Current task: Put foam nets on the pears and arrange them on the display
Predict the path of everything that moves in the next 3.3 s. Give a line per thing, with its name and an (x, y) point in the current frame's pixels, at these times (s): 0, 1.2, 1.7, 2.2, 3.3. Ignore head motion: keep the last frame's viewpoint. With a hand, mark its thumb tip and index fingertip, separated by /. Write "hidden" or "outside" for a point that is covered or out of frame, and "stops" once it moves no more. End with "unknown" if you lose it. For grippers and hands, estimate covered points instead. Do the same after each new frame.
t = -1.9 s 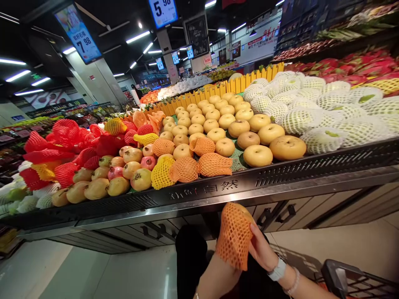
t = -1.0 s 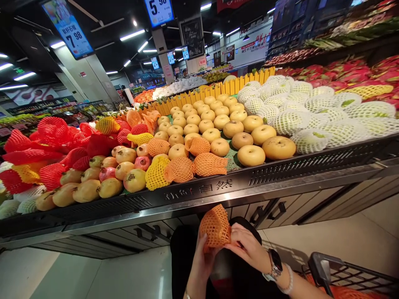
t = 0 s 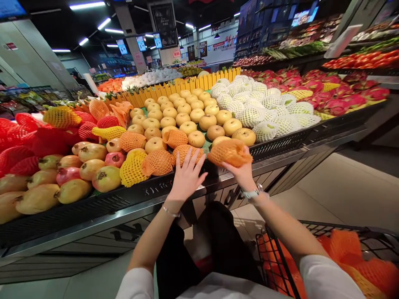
pear in orange foam net: (229, 154) (208, 149) (205, 148) stops
orange foam net: hidden hidden hidden (305, 215) (201, 192)
left hand: (206, 175)/(205, 157) (204, 147)/(202, 143) (193, 197)/(196, 187) (191, 208)/(196, 206) (192, 214)/(194, 212)
right hand: (221, 163)/(231, 145) (293, 232)/(298, 239) unknown

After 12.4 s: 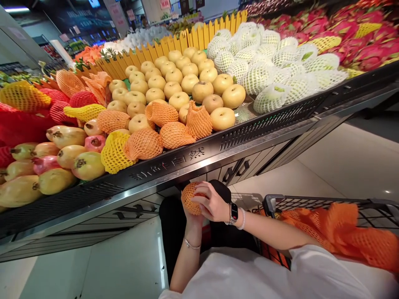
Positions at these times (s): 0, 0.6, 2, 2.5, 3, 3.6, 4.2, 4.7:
large golden pear: (193, 199) (193, 203) (247, 105) stops
orange foam net: (193, 199) (193, 203) (247, 105) stops
orange foam net: hidden hidden hidden hidden (298, 192) (192, 181) (190, 186) (208, 197)
left hand: (182, 191)/(194, 187) (172, 198)/(181, 192) (179, 189)/(184, 188) unknown
right hand: (200, 205)/(191, 201) (192, 228)/(193, 189) (311, 143)/(307, 153) unknown

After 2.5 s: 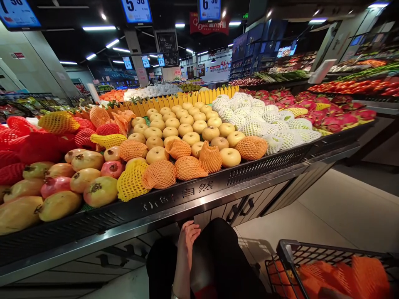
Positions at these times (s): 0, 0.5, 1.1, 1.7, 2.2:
orange foam net: hidden (316, 239) (207, 216) (202, 222) (221, 237)

